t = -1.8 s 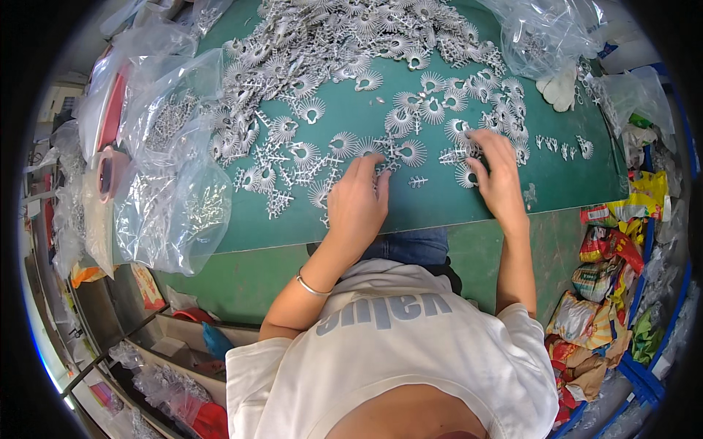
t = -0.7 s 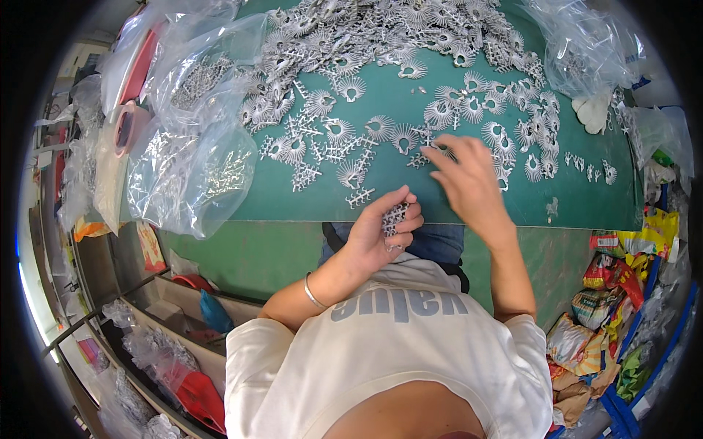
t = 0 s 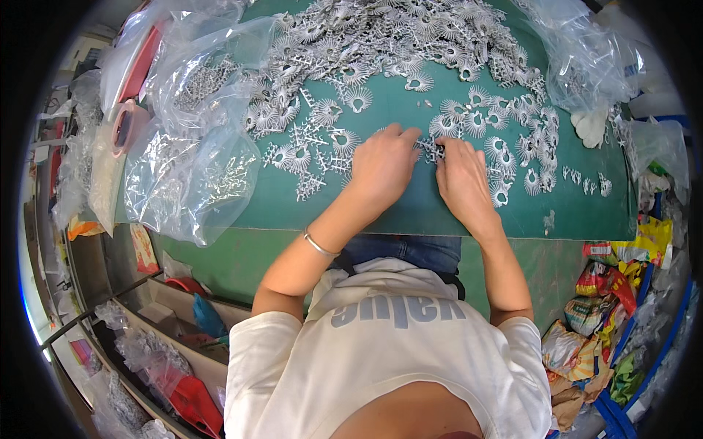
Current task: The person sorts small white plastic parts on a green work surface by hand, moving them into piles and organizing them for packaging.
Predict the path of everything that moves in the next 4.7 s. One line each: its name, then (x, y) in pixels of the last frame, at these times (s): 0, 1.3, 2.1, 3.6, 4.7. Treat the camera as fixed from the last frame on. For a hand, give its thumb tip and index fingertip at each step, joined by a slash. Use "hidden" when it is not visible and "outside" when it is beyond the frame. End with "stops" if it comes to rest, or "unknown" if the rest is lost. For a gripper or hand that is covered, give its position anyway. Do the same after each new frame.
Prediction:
bunch of white branch-shaped plastic parts: hidden hidden (401, 87) (411, 130) (410, 142)
small bunch of white branch-shaped plastic parts: hidden (500, 147) (489, 121) hidden (499, 153)
white fan-shaped plastic part: hidden (480, 129) (480, 129) (469, 146) (471, 147)
left hand: (415, 148)/(417, 135) (455, 142)/(462, 133) (429, 92)/(423, 92) (441, 136)/(443, 129) (443, 148)/(444, 135)
right hand: (446, 161)/(440, 140) (516, 133)/(508, 145) (479, 116)/(488, 114) (477, 135)/(477, 149) (481, 143)/(480, 149)

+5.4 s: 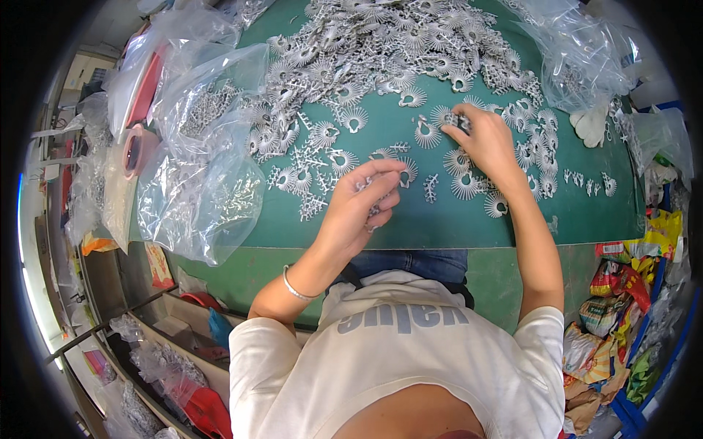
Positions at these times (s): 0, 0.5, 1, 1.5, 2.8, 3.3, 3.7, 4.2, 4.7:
bunch of white branch-shaped plastic parts: (369, 194) (360, 243) (336, 232) hidden (301, 198) (315, 206) (309, 216) (302, 228) (318, 227)
small bunch of white branch-shaped plastic parts: (464, 124) (447, 143) (426, 165) hidden (390, 180) (393, 173) (370, 163) hidden hidden
left hand: (394, 179)/(403, 168) (364, 214)/(375, 204) (353, 223)/(345, 209) (374, 197)/(364, 193) (317, 186)/(315, 182) (327, 208)/(312, 192) (319, 218)/(301, 206) (317, 217)/(310, 210) (331, 219)/(320, 213)
right hand: (447, 131)/(458, 115) (420, 147)/(415, 137) (406, 166)/(402, 154) (397, 182)/(392, 168) (371, 180)/(361, 166) (377, 153)/(370, 151) (344, 171)/(339, 172) (342, 213)/(334, 197) (342, 174)/(342, 164)

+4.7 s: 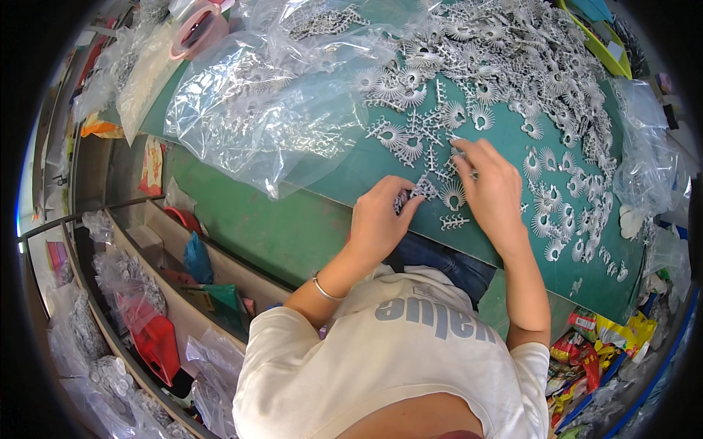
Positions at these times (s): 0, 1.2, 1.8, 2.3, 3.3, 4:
bunch of white branch-shaped plastic parts: (401, 201) (367, 178) (379, 187) (391, 192) (435, 210) (442, 209)
small bunch of white branch-shaped plastic parts: hidden (479, 170) (495, 173) (488, 100) (517, 177) (499, 200)
left hand: (419, 199)/(410, 188) (379, 150)/(383, 142) (390, 161)/(408, 145) (393, 160)/(418, 160) (448, 181)/(465, 182) (458, 180)/(472, 192)
right hand: (457, 162)/(461, 153) (456, 165)/(460, 157) (502, 147)/(488, 143) (454, 97)/(466, 78) (504, 171)/(502, 161) (476, 204)/(473, 192)

